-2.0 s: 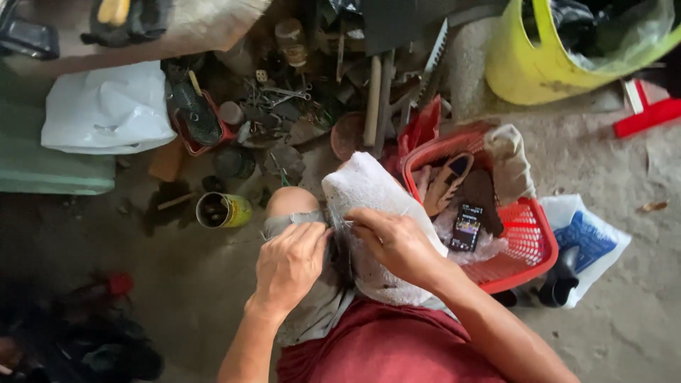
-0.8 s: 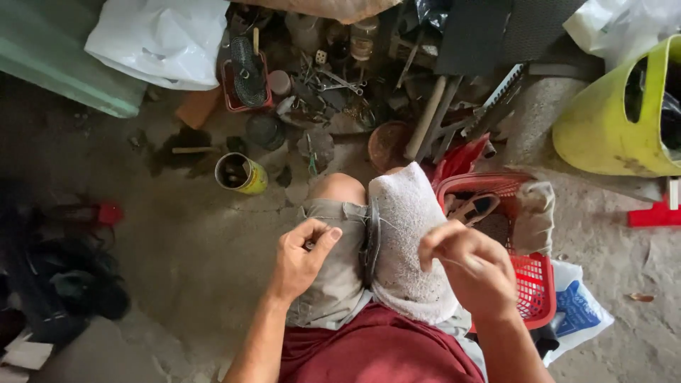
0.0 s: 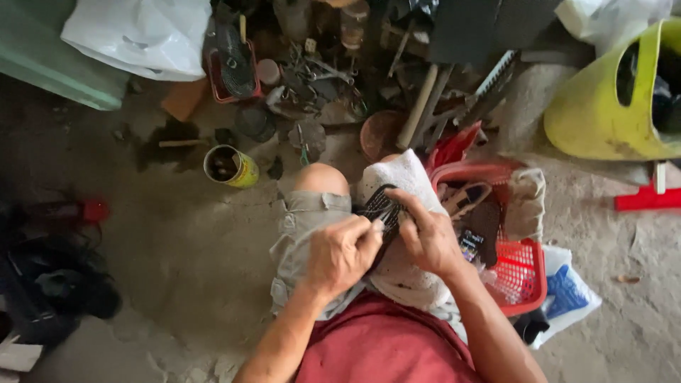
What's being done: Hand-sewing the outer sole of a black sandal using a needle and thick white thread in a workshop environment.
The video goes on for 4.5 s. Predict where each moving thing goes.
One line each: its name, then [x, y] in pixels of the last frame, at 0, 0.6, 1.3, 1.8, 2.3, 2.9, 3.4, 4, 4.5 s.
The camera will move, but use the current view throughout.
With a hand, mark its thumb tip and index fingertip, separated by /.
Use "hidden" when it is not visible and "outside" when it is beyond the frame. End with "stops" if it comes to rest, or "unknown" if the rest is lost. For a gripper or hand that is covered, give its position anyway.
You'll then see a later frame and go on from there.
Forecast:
black sandal with white stitching: [375, 221] [388, 222] [384, 224] [387, 224] [388, 224] [392, 226] [392, 221] [394, 227] [395, 219]
thick white thread: [383, 216] [395, 218] [392, 221] [398, 220] [401, 220] [397, 220] [394, 221] [394, 222] [389, 213]
left hand: [379, 227]/[365, 247] [386, 217]/[387, 214] [386, 239]/[382, 236] [394, 240]/[390, 238] [395, 237]/[390, 237] [391, 227]/[394, 219] [395, 229]/[400, 218] [393, 228]/[400, 209] [388, 214]/[395, 195]
right hand: [404, 220]/[388, 192] [414, 218]/[409, 186] [427, 221]/[423, 219] [432, 220]/[434, 199] [437, 228]/[444, 224] [411, 219]/[411, 214] [407, 221]/[417, 230] [404, 223]/[414, 231] [395, 229]/[413, 234]

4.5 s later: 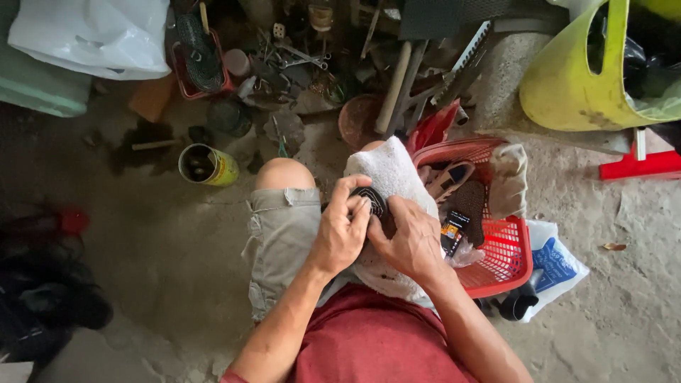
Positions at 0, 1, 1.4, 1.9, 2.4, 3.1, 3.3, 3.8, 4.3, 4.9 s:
black sandal with white stitching: [370, 209] [375, 203] [372, 194] [384, 215] [395, 239] [396, 235] [395, 236] [369, 231] [333, 196] [333, 187]
sewing awl needle: hidden [381, 228] [386, 216] [342, 219] [376, 208] [389, 196] [386, 197] [356, 188] [309, 192] [306, 191]
thick white thread: [363, 204] [386, 205] [386, 207] [383, 201] [378, 222] [388, 209] [388, 207] [357, 194] [396, 209] [396, 209]
left hand: [362, 205]/[367, 184] [387, 211]/[387, 212] [389, 202]/[389, 205] [363, 208]/[363, 194] [356, 236]/[370, 207] [365, 218]/[391, 194] [361, 219]/[388, 195] [330, 209]/[356, 194] [300, 207]/[324, 197] [299, 201]/[318, 193]
right hand: [371, 219]/[391, 222] [400, 217]/[404, 216] [396, 211]/[401, 222] [408, 209]/[408, 212] [406, 205]/[404, 211] [400, 204]/[395, 210] [399, 206]/[394, 211] [368, 199]/[378, 200] [329, 204]/[342, 209] [330, 198]/[345, 203]

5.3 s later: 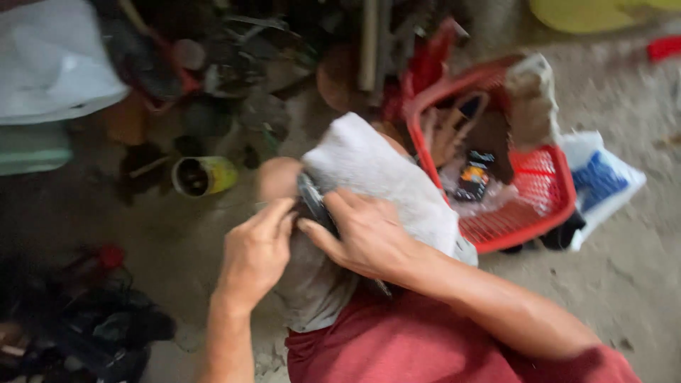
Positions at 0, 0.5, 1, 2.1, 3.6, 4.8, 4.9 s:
black sandal with white stitching: [322, 215] [324, 266] [330, 283] [342, 264] [346, 250] [361, 240] [367, 236]
sewing awl needle: [285, 211] [280, 223] [291, 249] hidden [305, 198] [331, 228] [336, 219]
thick white thread: [363, 197] [321, 207] [324, 211] [318, 184] [323, 180] [341, 190] [346, 187]
left hand: [291, 217]/[297, 200] [277, 233]/[290, 231] [285, 257]/[297, 257] [312, 208]/[309, 215] [297, 200]/[300, 183] [327, 219]/[327, 234] [326, 215]/[320, 233]
right hand: [311, 222]/[328, 211] [325, 218]/[311, 208] [319, 219]/[325, 215] [350, 199]/[306, 187] [324, 211]/[339, 180] [351, 187]/[364, 192] [366, 182]/[377, 196]

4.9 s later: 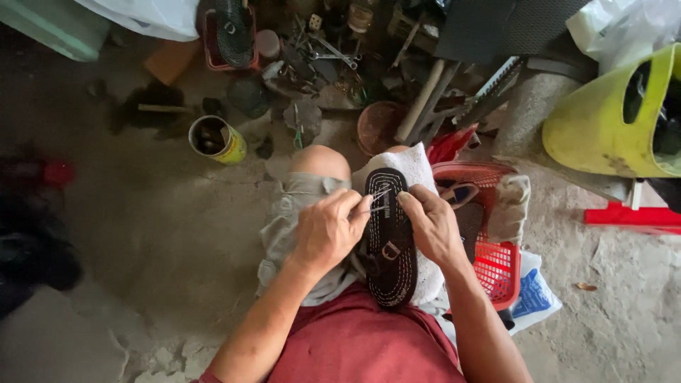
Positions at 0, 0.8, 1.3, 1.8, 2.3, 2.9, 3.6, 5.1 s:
black sandal with white stitching: [389, 237] [397, 241] [397, 241] [389, 239] [393, 238] [389, 234] [387, 236] [406, 241]
sewing awl needle: [377, 210] [391, 213] [396, 203] [356, 199] [346, 212] [364, 199] [382, 193] [364, 219]
thick white thread: [380, 195] [399, 203] [398, 202] [373, 195] [381, 198] [382, 188] [385, 190] [398, 197]
left hand: [371, 202]/[356, 217] [392, 202]/[401, 187] [387, 191]/[391, 193] [360, 205]/[362, 204] [355, 214]/[360, 215] [369, 191]/[371, 194] [377, 197]/[377, 198] [374, 216]/[378, 202]
right hand: [404, 195]/[404, 211] [413, 200]/[409, 216] [411, 198]/[410, 216] [397, 193]/[403, 212] [461, 212]/[456, 223] [405, 226]/[413, 205] [397, 266]/[407, 241] [425, 219]/[419, 210]

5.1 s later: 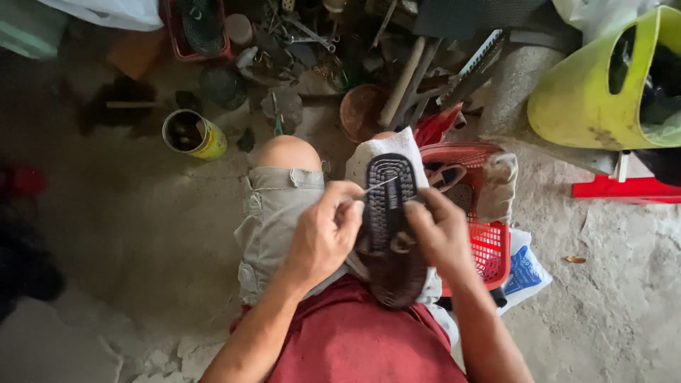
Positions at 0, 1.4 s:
sewing awl needle: [346, 211] [386, 203]
left hand: [356, 206]/[359, 192] [358, 217]/[387, 203]
right hand: [410, 206]/[403, 196] [397, 230]/[399, 209]

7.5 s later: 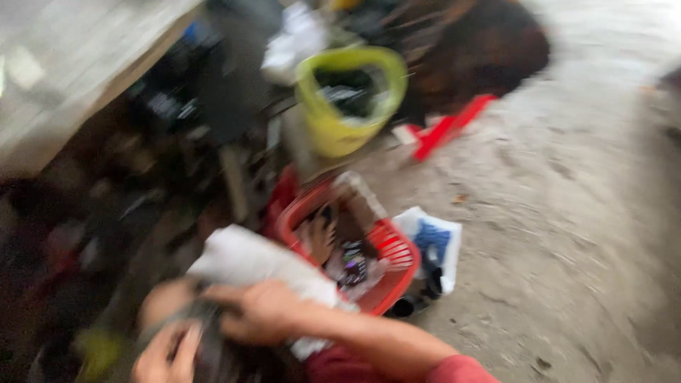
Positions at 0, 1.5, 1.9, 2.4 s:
black sandal with white stitching: [211, 335] [249, 335] [256, 330] [245, 337]
sewing awl needle: hidden [221, 339] [215, 309] [194, 327]
thick white thread: hidden [205, 324] [212, 295] [193, 311]
left hand: [189, 333]/[193, 337] [210, 332]/[207, 363] [206, 315]/[207, 301] [196, 327]/[197, 322]
right hand: [221, 327]/[202, 296] [230, 320]/[204, 290] [249, 310]/[219, 278] [227, 318]/[201, 290]

